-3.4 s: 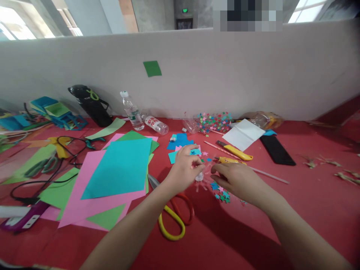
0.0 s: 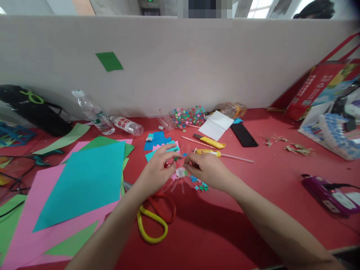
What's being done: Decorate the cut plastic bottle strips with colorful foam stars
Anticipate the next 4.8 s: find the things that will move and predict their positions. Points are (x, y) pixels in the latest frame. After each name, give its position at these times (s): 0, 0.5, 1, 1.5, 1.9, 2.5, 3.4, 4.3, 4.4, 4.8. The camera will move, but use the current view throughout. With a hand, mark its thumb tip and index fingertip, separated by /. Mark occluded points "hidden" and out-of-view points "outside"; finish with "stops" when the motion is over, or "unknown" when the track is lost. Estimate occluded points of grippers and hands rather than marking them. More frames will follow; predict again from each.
clear plastic bottle top cut into strips with stars: (181, 172) (182, 172) (183, 171) (181, 171) (172, 169) (168, 168) stops
left hand: (174, 163)/(183, 159) (176, 163)/(183, 161) (170, 155)/(166, 148) (170, 152)/(167, 148) (165, 150)/(162, 145) (161, 147)/(158, 144) (144, 138)/(144, 138) (153, 141)/(151, 143) (149, 141)/(148, 143) (164, 147)/(161, 152)
right hand: (187, 164)/(187, 167) (195, 155)/(194, 159) (207, 151)/(198, 148) (198, 163)/(192, 163) (192, 167)/(188, 166) (200, 165)/(198, 166) (205, 165)/(203, 167) (206, 185)/(205, 184) (205, 183)/(206, 184) (205, 171)/(205, 175)

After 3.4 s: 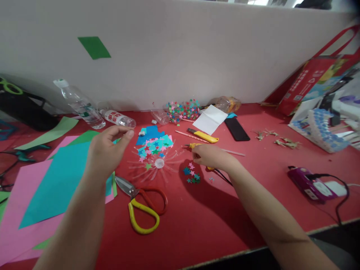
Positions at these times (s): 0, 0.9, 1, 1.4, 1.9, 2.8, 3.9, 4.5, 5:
yellow hot glue gun: (199, 147) (199, 147) (199, 147) (199, 147) (199, 147) (201, 148) (208, 145) (203, 149) (203, 150)
small turquoise foam star: hidden hidden hidden hidden (190, 155) (161, 143) stops
left hand: (133, 131)/(133, 132) (141, 135)/(141, 137) (138, 134)/(137, 137) (153, 141)/(150, 146) (173, 153)/(173, 156) (159, 140)/(159, 146) (156, 142)/(159, 147) stops
right hand: (197, 159)/(195, 161) (198, 178)/(197, 178) (197, 176)/(197, 177) (197, 165)/(196, 169) (190, 153)/(190, 157) (201, 153)/(210, 157) (196, 155)/(195, 158) (188, 159)/(186, 159) (189, 161)/(184, 158)

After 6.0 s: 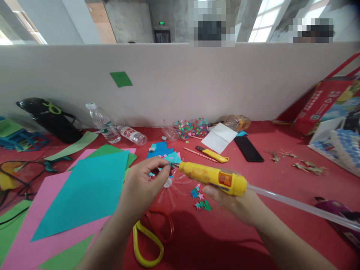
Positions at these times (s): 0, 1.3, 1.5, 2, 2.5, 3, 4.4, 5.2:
clear plastic bottle top cut into strips with stars: (168, 182) (168, 182) (168, 182) (168, 182) (168, 182) (165, 178) (165, 177) (165, 175)
yellow hot glue gun: (215, 178) (208, 160) (205, 165) stops
small turquoise foam star: (170, 166) (169, 165) (174, 167) (192, 187) (195, 172) (175, 185) (173, 186) (170, 187)
left hand: (168, 166)/(171, 171) (169, 165)/(169, 172) (174, 167)/(175, 173) (189, 187)/(190, 193) (158, 177)/(159, 176) (169, 187)/(170, 180) (168, 195)/(172, 183) (167, 189)/(171, 184)
right hand: (200, 189)/(200, 187) (204, 164)/(204, 166) (204, 166)/(205, 169) (198, 187)/(196, 188) (198, 174)/(198, 178) (180, 186)/(177, 187) (177, 184)/(177, 191) (175, 185)/(174, 189)

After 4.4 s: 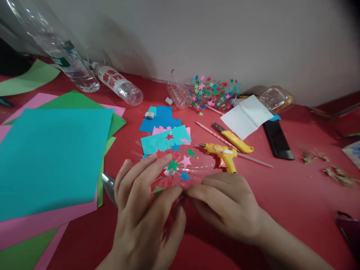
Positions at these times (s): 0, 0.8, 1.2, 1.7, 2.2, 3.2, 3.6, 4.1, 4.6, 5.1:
clear plastic bottle top cut into strips with stars: (170, 171) (171, 169) (171, 169) (171, 171) (178, 176) (187, 176) (187, 176) (191, 178) (189, 182) (191, 185)
left hand: (173, 204)/(185, 191) (174, 198)/(184, 193) (175, 192)/(180, 193) (168, 185)/(170, 189) (167, 173)/(165, 176) (180, 161)/(174, 166) (178, 164)/(176, 164) (168, 162)/(170, 154) (175, 166)/(172, 150) (175, 165)/(171, 150)
right hand: (195, 195)/(189, 201) (190, 195)/(185, 197) (191, 194)/(185, 195) (191, 192)/(184, 190) (194, 178)/(190, 178) (204, 159)/(200, 159) (207, 160)/(201, 160) (206, 159)/(201, 157) (210, 186)/(200, 182) (213, 185)/(200, 179)

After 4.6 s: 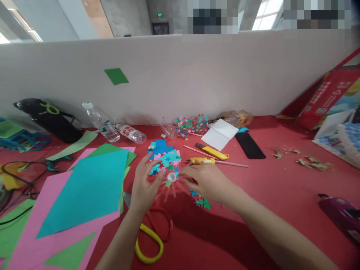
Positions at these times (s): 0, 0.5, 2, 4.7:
clear plastic bottle top cut into strips with stars: (172, 177) (172, 178) (172, 176) (177, 158)
left hand: (164, 170)/(162, 163) (163, 169)/(161, 162) (140, 162)/(138, 160) (175, 166)/(172, 160)
right hand: (185, 179)/(182, 179) (186, 177)/(181, 177) (202, 159)/(201, 162) (206, 147)/(202, 143)

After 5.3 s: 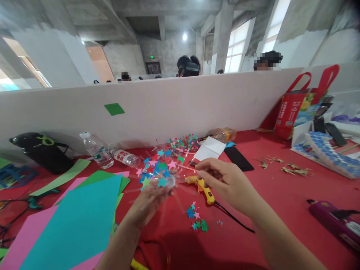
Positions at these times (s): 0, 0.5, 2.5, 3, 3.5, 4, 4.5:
clear plastic bottle top cut into strips with stars: (169, 181) (170, 185) (180, 189) (178, 191) (176, 192) stops
left hand: (169, 187)/(167, 182) (173, 189)/(170, 190) unknown
right hand: (200, 173)/(196, 174) (201, 186)/(193, 184) (192, 186)/(192, 194) (198, 192)/(190, 187) (191, 195)/(183, 188) (190, 192)/(184, 193) (190, 193)/(185, 200)

